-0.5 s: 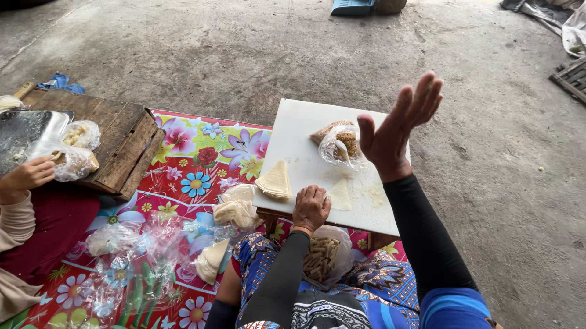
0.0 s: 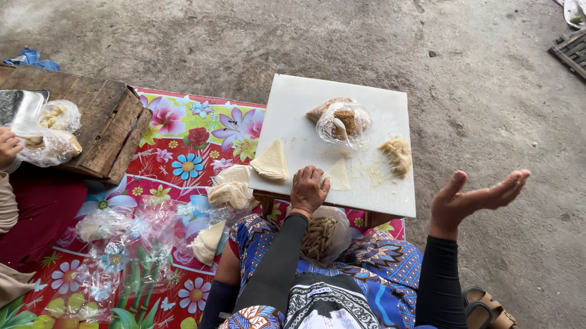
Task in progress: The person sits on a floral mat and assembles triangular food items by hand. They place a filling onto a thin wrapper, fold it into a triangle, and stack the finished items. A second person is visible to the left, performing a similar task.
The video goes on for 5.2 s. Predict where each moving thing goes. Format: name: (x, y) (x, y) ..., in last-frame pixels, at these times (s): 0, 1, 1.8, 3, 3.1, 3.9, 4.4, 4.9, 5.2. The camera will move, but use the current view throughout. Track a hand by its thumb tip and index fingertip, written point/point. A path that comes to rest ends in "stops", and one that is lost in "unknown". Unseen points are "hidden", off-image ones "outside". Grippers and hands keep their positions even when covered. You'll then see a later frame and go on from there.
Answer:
small pale plastic spoon: (342, 129) (343, 129) (357, 134) (346, 178) (345, 178) (351, 127) (361, 136) (344, 178) (349, 166)
right hand: (463, 174)/(518, 176) (355, 141)/(355, 138) (376, 141)/(372, 139) (368, 186)/(366, 182) (367, 188)/(363, 183) (364, 135)/(362, 133) (381, 144)/(378, 142) (365, 187)/(362, 183) (369, 176)/(367, 173)

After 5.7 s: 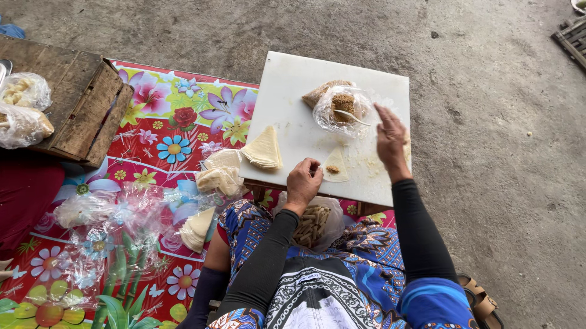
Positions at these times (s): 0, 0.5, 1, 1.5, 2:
right hand: (380, 124)/(374, 108) (402, 174)/(397, 161) (397, 175)/(388, 166) (390, 176)/(383, 167) (356, 160)/(344, 152)

